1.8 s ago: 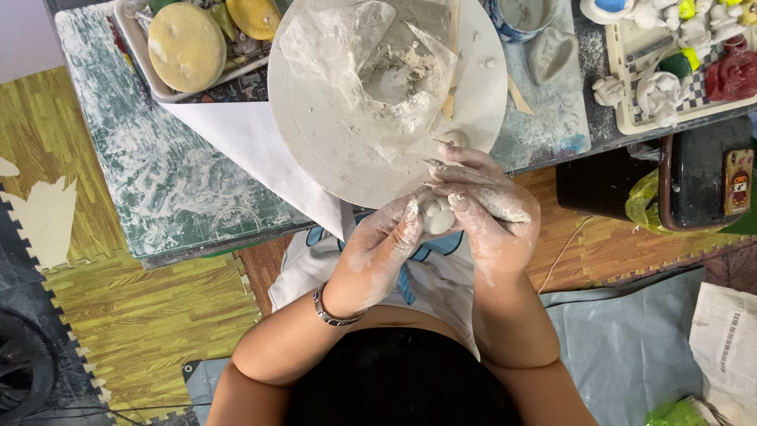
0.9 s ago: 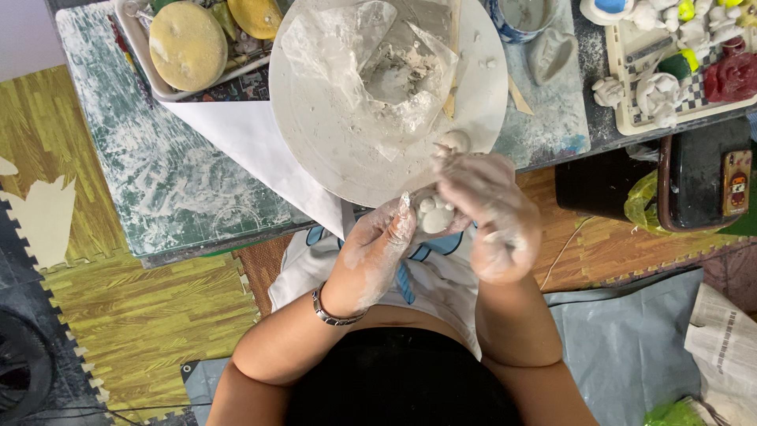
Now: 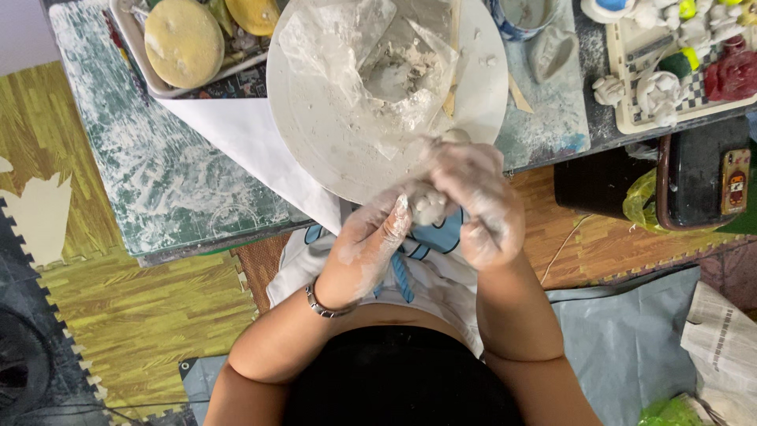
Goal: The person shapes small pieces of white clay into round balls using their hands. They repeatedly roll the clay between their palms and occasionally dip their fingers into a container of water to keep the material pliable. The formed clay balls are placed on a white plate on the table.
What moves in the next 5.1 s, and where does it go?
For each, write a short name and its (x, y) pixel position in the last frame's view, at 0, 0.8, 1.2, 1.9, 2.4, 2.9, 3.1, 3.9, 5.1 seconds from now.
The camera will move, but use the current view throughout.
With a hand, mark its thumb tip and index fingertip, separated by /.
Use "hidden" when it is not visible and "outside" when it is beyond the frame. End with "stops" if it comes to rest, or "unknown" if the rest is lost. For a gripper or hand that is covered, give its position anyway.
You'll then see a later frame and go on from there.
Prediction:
white clay ball with small nubs: (427, 206) (377, 187) (384, 189) stops
left hand: (402, 215)/(432, 202) (380, 220)/(379, 159) (380, 212)/(370, 168) (377, 205)/(369, 167) (379, 207)/(369, 164) (377, 209)/(368, 165) (376, 210)/(368, 167) (339, 196)/(336, 172) (343, 152)/(344, 138)
right hand: (470, 229)/(438, 169) (472, 175)/(468, 146) (384, 242)/(427, 186) (365, 243)/(402, 189) (409, 229)/(454, 183) (412, 227)/(452, 179) (410, 230)/(449, 182) (454, 203)/(523, 149) (411, 103)/(430, 82)

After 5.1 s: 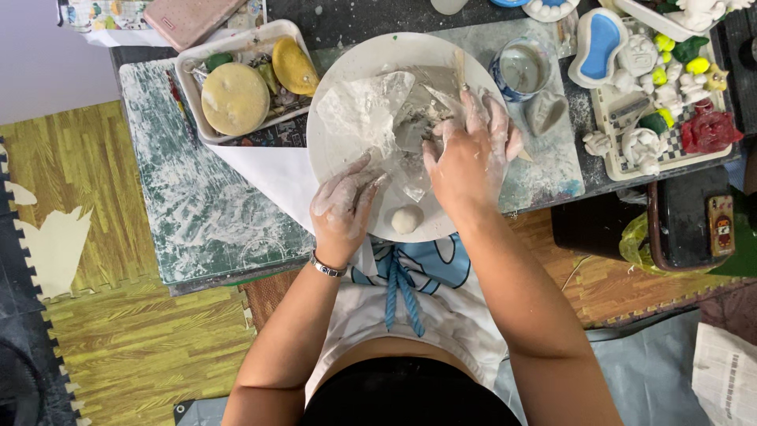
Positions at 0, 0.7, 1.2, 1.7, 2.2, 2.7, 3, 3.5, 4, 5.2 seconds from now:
small piece of white clay: hidden (439, 126) (446, 145) (408, 122) (428, 155) (419, 180) hidden hidden hidden hidden
left hand: (371, 186)/(373, 174) (391, 176)/(388, 161) (445, 152)/(448, 130) (407, 128)/(420, 133) (423, 163)/(429, 161) (414, 185)/(424, 184) (383, 207)/(378, 171) (361, 220)/(371, 205) (364, 201)/(377, 193) (390, 168)/(394, 131)
right hand: (428, 147)/(445, 129) (446, 141)/(452, 126) (460, 153)/(448, 139) (480, 134)/(476, 125) (425, 175)/(432, 138) (429, 186)/(431, 160) (448, 96)/(464, 80) outside outside (432, 121)/(436, 118)

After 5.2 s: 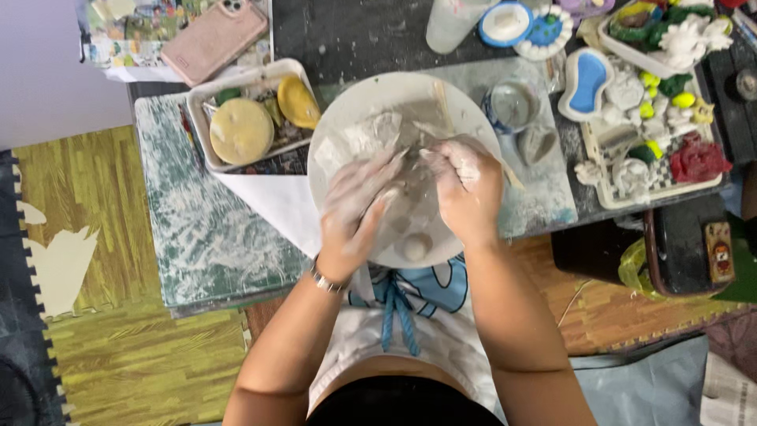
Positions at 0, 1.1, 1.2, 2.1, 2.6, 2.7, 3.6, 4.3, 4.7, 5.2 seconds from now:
left hand: (388, 198)/(392, 164) (430, 224)/(427, 214) (423, 226)/(422, 220) (426, 260)/(433, 220) (444, 254)/(437, 218) (446, 245)/(442, 212) (382, 206)/(397, 198) (388, 208)/(403, 202) stops
right hand: (428, 153)/(433, 151) (445, 214)/(444, 195) (437, 226)/(453, 192) (426, 266)/(422, 244) (453, 248)/(436, 237) (452, 248)/(438, 235) (483, 191)/(481, 187) (482, 191)/(485, 188) (505, 182)/(482, 184) (473, 210)/(479, 198)

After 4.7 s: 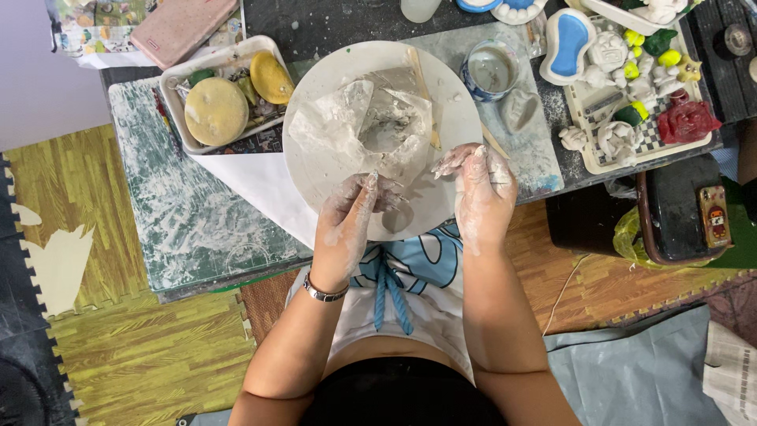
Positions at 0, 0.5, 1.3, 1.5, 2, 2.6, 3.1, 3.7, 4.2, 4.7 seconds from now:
left hand: (370, 186)/(386, 182) (368, 185)/(387, 184) (312, 160)/(383, 112) (294, 168)/(348, 105) (381, 198)/(417, 154) (418, 225)/(417, 158) (391, 199)/(414, 131) (428, 199)/(450, 183) (348, 187)/(382, 212) (386, 204)/(398, 204)
right hand: (480, 153)/(458, 158) (450, 183)/(455, 171) (376, 236)/(369, 215) (368, 259)/(357, 208) (439, 189)/(452, 111) (454, 185)/(480, 105) (461, 186)/(460, 119) (542, 147)/(552, 92) (443, 189)/(433, 175) (418, 213)/(418, 182)

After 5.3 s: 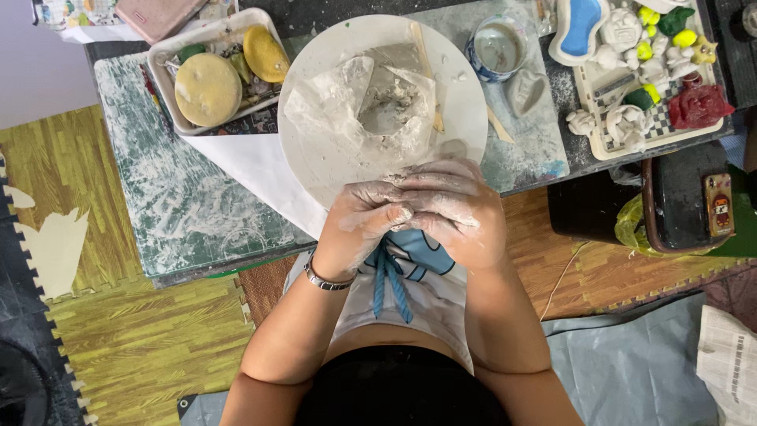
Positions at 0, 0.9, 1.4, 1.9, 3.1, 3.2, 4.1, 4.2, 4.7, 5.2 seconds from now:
left hand: (404, 210)/(410, 207) (410, 221)/(413, 226) (395, 212)/(413, 204) (333, 180)/(383, 141) (398, 214)/(431, 191) (393, 219)/(442, 182) (374, 191)/(429, 164) (370, 187)/(434, 170) (405, 223)/(426, 230) (418, 272)/(436, 245)
right hand: (405, 221)/(404, 195) (411, 219)/(416, 207) (443, 208)/(444, 198) (390, 224)/(384, 202) (414, 222)/(497, 107) (423, 196)/(506, 83) (400, 234)/(409, 184) (398, 232)/(403, 190) (409, 245)/(408, 207) (404, 254)/(397, 239)

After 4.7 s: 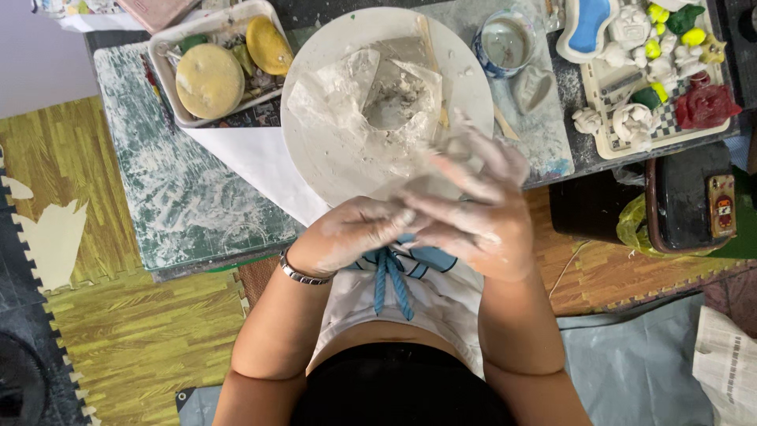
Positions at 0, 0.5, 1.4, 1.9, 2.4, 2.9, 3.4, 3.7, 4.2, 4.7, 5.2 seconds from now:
white clay ball with small nubs: hidden hidden hidden hidden hidden hidden (403, 204) (403, 204) (400, 203) (385, 205) (377, 197)
small piece of white clay: hidden hidden hidden hidden (441, 222) (456, 204) hidden hidden hidden hidden (411, 210)
left hand: (407, 218)/(428, 225) (420, 268)/(439, 241) (411, 220)/(429, 233) (408, 223)/(423, 235) (391, 211)/(409, 212) (416, 230)/(400, 179) (414, 221)/(398, 186) (414, 224)/(392, 181) (412, 216)/(393, 180) (392, 223)/(387, 182) (361, 187)/(392, 174)
right hand: (411, 240)/(411, 202) (406, 249)/(399, 233) (399, 238)/(390, 200) (406, 234)/(408, 215) (420, 233)/(424, 202) (439, 205)/(443, 184) (478, 181)/(461, 189) (450, 189)/(448, 187) (440, 185)/(441, 174) (471, 189)/(454, 197) (419, 212)/(426, 198)

